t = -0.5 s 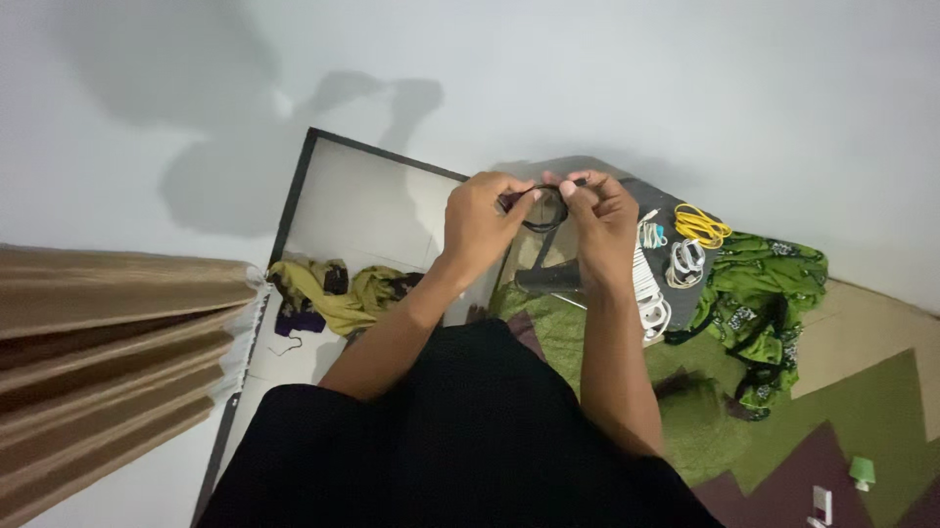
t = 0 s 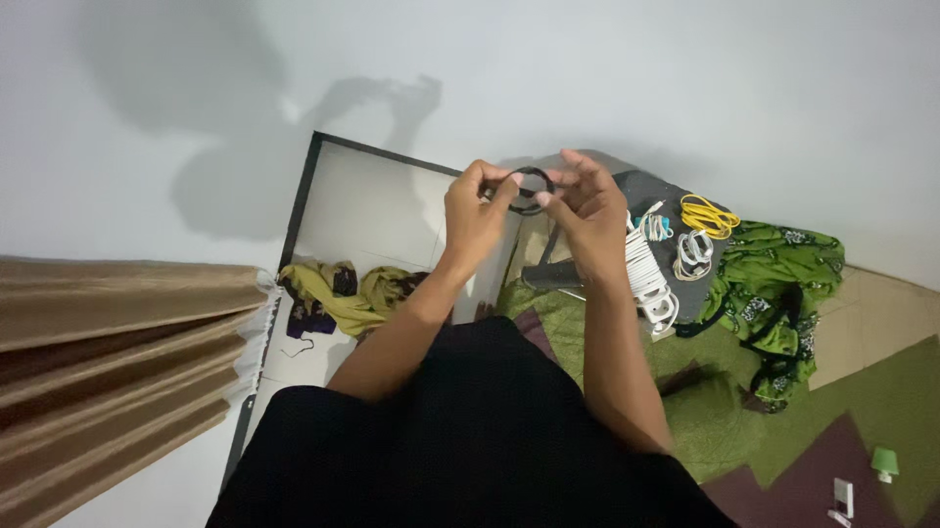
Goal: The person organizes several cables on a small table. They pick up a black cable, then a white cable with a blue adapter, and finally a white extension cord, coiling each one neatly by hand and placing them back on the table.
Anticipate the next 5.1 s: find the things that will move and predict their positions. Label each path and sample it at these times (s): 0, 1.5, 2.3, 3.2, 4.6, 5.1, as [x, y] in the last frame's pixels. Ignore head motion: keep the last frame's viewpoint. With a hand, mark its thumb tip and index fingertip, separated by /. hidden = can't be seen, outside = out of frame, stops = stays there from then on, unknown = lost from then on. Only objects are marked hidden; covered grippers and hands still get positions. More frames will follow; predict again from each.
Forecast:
black coiled cable: [529, 191] [545, 208] [542, 211] [530, 196] [557, 193] [597, 226]
left hand: [517, 178]/[510, 184] [552, 191]/[542, 184] [548, 198]/[545, 190] [524, 180]/[530, 151] [538, 195]/[538, 188] [579, 235]/[568, 208]
right hand: [543, 200]/[563, 159] [556, 208]/[553, 203] [567, 199]/[557, 207] [539, 212]/[546, 194] [571, 206]/[576, 190] [606, 241]/[609, 234]

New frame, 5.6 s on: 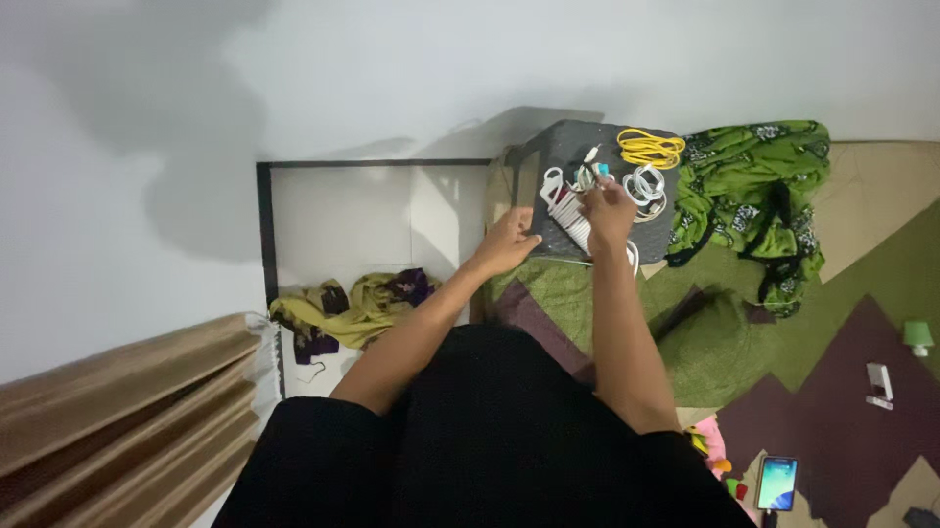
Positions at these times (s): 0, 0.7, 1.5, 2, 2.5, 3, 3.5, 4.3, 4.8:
black coiled cable: [583, 182] [569, 127] stops
yellow coiled cable: [649, 148] [649, 148] [649, 148] [649, 148] [649, 148] [648, 136] [715, 97] [373, 171] [299, 168]
left hand: [541, 236]/[531, 208] [552, 229]/[542, 193] [557, 231]/[572, 180] [555, 236]/[570, 182] [555, 241]/[569, 189] [550, 223]/[554, 170] [471, 185]/[449, 147] [377, 150]/[388, 142] [297, 140]/[315, 123]
right hand: [591, 186]/[597, 176] [605, 147]/[622, 136] [587, 223]/[601, 208] [636, 204]/[655, 177] [639, 183]/[661, 158] [652, 154]/[663, 123] [697, 104]/[715, 95] [395, 199]/[395, 203] [324, 199]/[334, 186]

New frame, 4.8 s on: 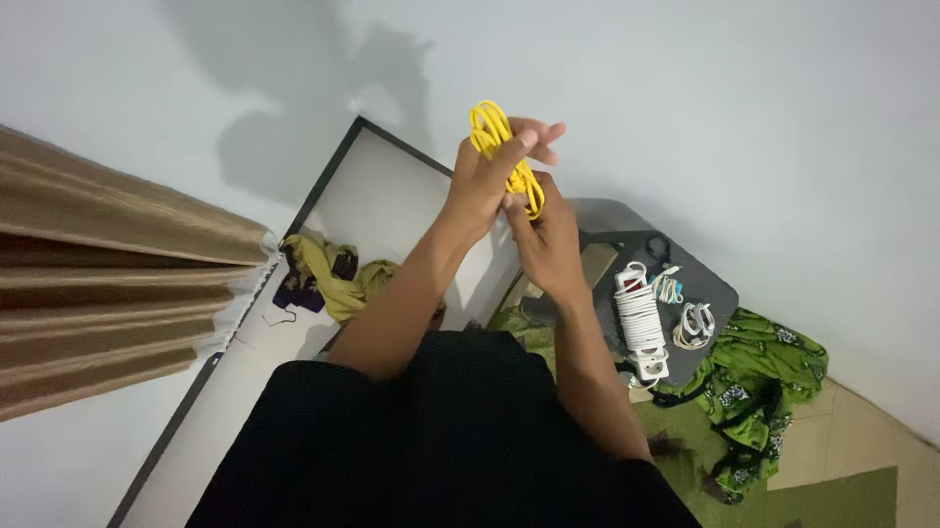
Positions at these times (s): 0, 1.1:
yellow coiled cable: [507, 158] [552, 169]
left hand: [529, 139]/[541, 134] [554, 145]/[568, 156]
right hand: [507, 193]/[512, 186] [609, 181]/[615, 177]

